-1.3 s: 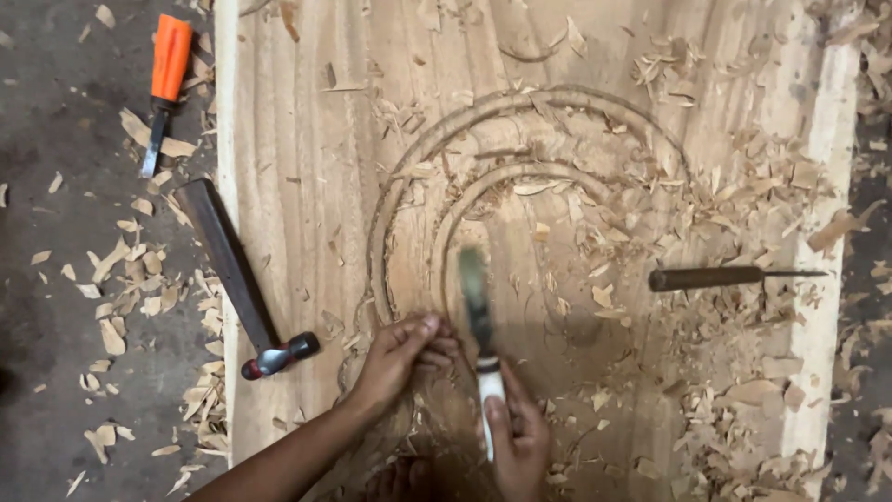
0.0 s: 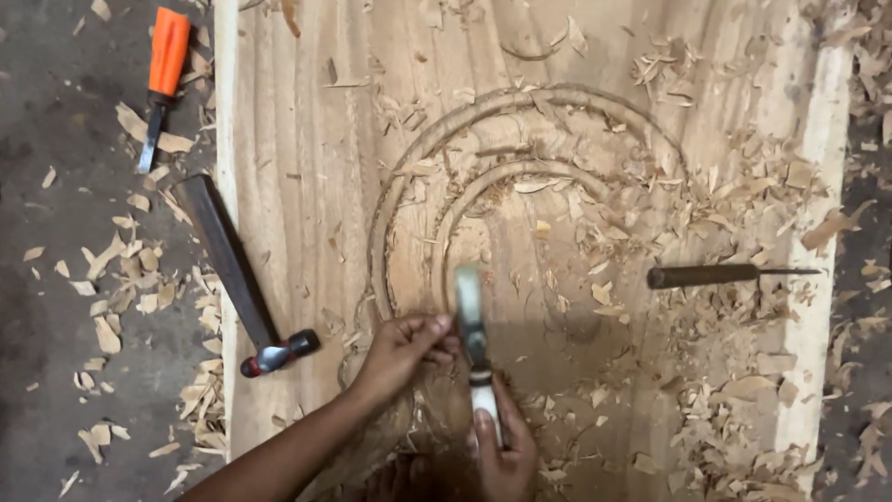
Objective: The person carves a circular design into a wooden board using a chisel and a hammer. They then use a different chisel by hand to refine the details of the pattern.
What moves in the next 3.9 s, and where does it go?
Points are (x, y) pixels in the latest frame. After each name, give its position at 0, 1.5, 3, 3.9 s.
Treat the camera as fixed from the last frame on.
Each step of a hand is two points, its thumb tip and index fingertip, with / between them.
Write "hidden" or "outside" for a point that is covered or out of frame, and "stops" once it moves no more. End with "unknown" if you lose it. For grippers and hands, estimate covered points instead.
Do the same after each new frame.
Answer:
white-handled chisel: (479, 368) (464, 370) (477, 396) (468, 380)
left hand: (439, 323)/(452, 337) (444, 318)/(457, 326) (457, 352)/(454, 355) (448, 334)/(456, 337)
right hand: (487, 418)/(500, 383) (468, 411)/(479, 377) (496, 431)/(495, 393) (478, 414)/(474, 379)

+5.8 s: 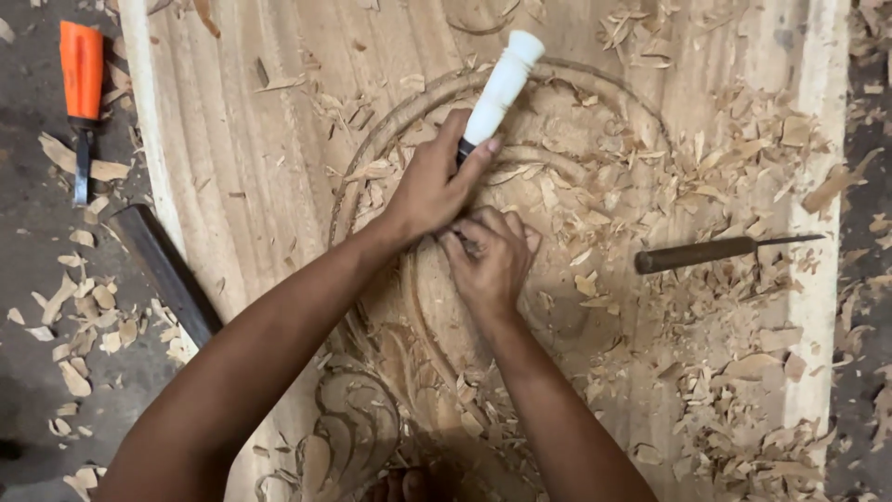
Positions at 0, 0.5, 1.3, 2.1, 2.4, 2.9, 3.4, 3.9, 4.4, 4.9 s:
white-handled chisel: (467, 145) (457, 147) (397, 132) (460, 148) (453, 148) (437, 162) (431, 163) (390, 127) (458, 129) (446, 131)
left hand: (493, 140)/(488, 127) (479, 143)/(465, 125) (409, 122)/(415, 109) (482, 143)/(469, 129) (476, 144)/(462, 126) (456, 153)/(446, 142) (452, 158)/(436, 148) (391, 109)/(407, 111) (472, 122)/(481, 119) (461, 124)/(471, 117)
right hand: (444, 236)/(457, 231) (435, 239)/(451, 236) (443, 237)/(445, 231) (438, 244)/(450, 235) (437, 243)/(447, 239) (437, 253)/(448, 252) (439, 262)/(446, 257) (457, 278)/(447, 282) (431, 231)/(450, 222) (428, 234)/(445, 228)

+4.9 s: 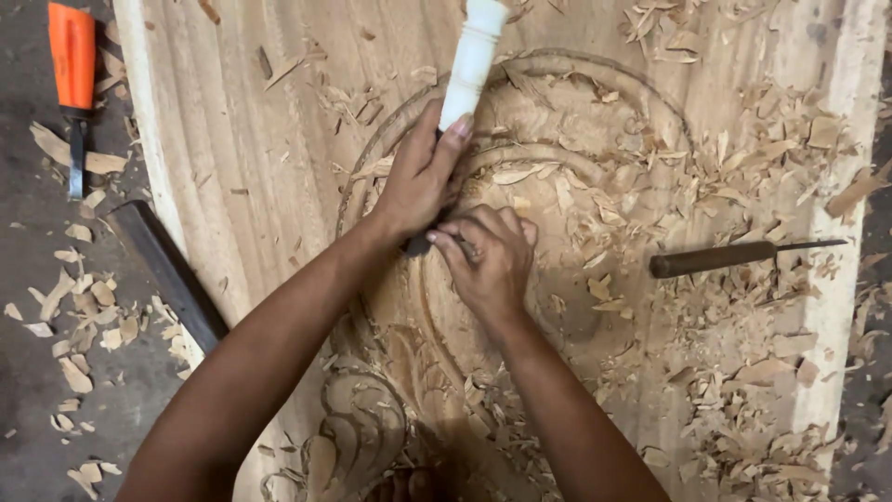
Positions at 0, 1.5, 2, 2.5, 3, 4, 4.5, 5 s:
white-handled chisel: (450, 130) (400, 162) (412, 252) (518, 383) (465, 399) (454, 395) (396, 367) (461, 393)
left hand: (466, 124)/(477, 116) (410, 152)/(413, 145) (424, 261)/(432, 223) (396, 301)/(372, 242) (428, 345)/(427, 359) (421, 330)/(429, 336) (350, 282)/(361, 290) (433, 335)/(421, 354)
right hand: (428, 237)/(446, 231) (416, 260)/(431, 254) (497, 444)/(470, 430) (517, 434)/(517, 397) (493, 431)/(473, 386) (487, 423)/(460, 386) (428, 416)/(412, 351) (493, 417)/(465, 380)

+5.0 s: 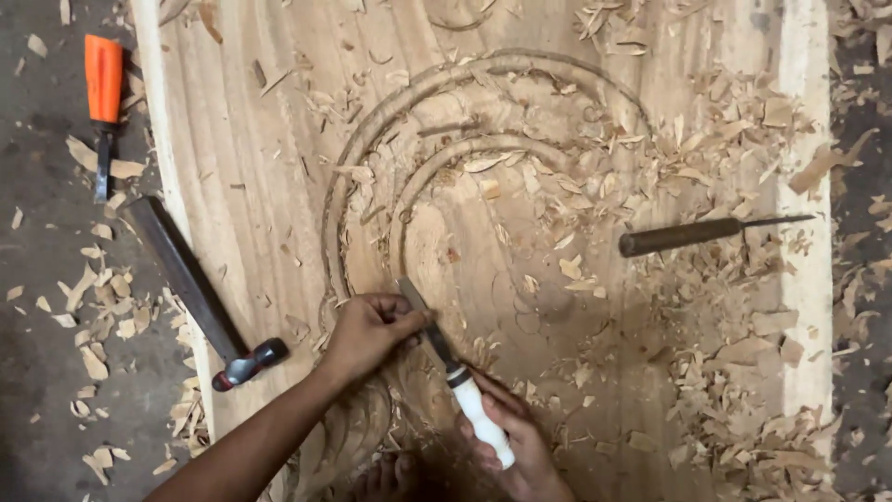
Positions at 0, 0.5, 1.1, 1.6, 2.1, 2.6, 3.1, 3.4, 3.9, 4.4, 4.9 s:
white-handled chisel: (456, 374) (445, 369) (389, 332) (452, 362) (444, 357) (472, 342) (458, 356) (452, 346) (495, 315) (530, 355) (455, 329)
left hand: (429, 316)/(418, 334) (420, 305)/(417, 316) (355, 251)/(360, 258) (430, 301)/(417, 321) (423, 297)/(421, 305) (409, 294)/(425, 296) (427, 298)/(431, 307) (425, 284)/(432, 291) (407, 276)/(430, 279) (406, 153)/(409, 90) (423, 295)/(438, 293)
right hand: (487, 397)/(463, 367) (475, 398)/(453, 363) (418, 383)/(409, 333) (482, 391)/(460, 358) (472, 386)/(452, 351) (490, 382)/(484, 341) (477, 390)/(469, 351) (467, 382)/(463, 342) (501, 365)/(507, 322) (533, 402)/(541, 355) (461, 372)/(466, 329)

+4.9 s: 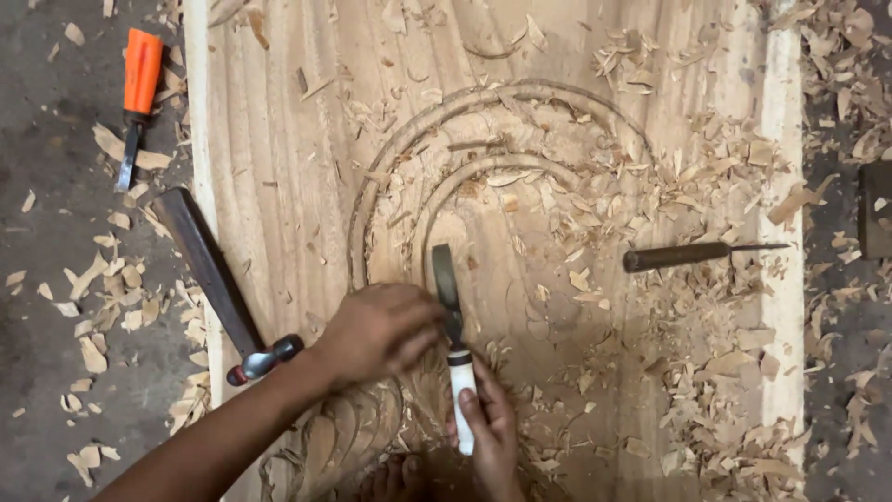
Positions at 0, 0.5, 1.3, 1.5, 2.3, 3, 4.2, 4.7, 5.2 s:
white-handled chisel: (459, 351) (427, 237) (416, 138) (468, 143) (484, 154) (478, 151) (476, 155) (445, 152) (370, 179)
left hand: (434, 317)/(448, 316) (441, 226)/(445, 192) (432, 128)/(436, 135) (485, 138)/(492, 137) (504, 147)/(496, 129) (495, 141)/(488, 133) (494, 145)/(485, 131) (461, 145)/(461, 136) (390, 171)/(390, 160)
right hand: (465, 392)/(468, 353) (426, 341)/(413, 332) (474, 217)/(469, 195) (464, 231)/(467, 211) (454, 229)/(469, 222) (451, 231)/(465, 230) (450, 234)/(461, 231) (445, 257)/(449, 241) (479, 213)/(483, 189)

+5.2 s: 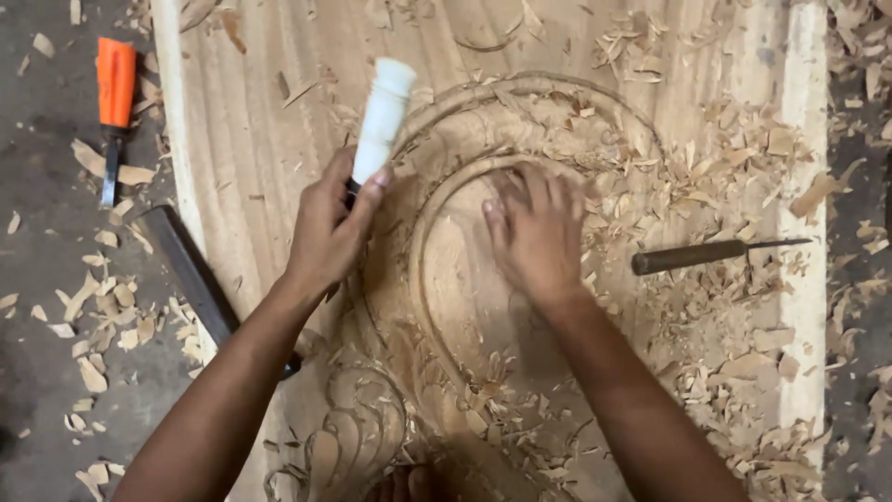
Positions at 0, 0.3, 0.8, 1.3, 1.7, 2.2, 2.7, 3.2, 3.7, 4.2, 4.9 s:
white-handled chisel: (360, 185) (386, 253) (575, 400) (508, 384) (516, 399) (503, 386) (506, 395) (499, 378) (499, 386) (499, 378) (485, 340)
left hand: (381, 177)/(381, 163) (411, 261)/(406, 248) (415, 310)/(414, 302) (458, 370)/(468, 367) (471, 370)/(468, 379) (459, 352)/(464, 360) (463, 363)/(463, 374) (457, 343)/(462, 356) (462, 360)/(459, 381) (463, 354)/(470, 363) (453, 319)/(465, 331)
right hand: (478, 216)/(483, 188) (434, 417)/(416, 409) (554, 439)/(562, 405) (516, 426)/(526, 382) (541, 430)/(540, 394) (532, 412)/(533, 381) (532, 419)/(531, 387) (524, 411)/(524, 380) (530, 415)/(528, 383) (525, 412)/(526, 382) (501, 383)/(506, 347)

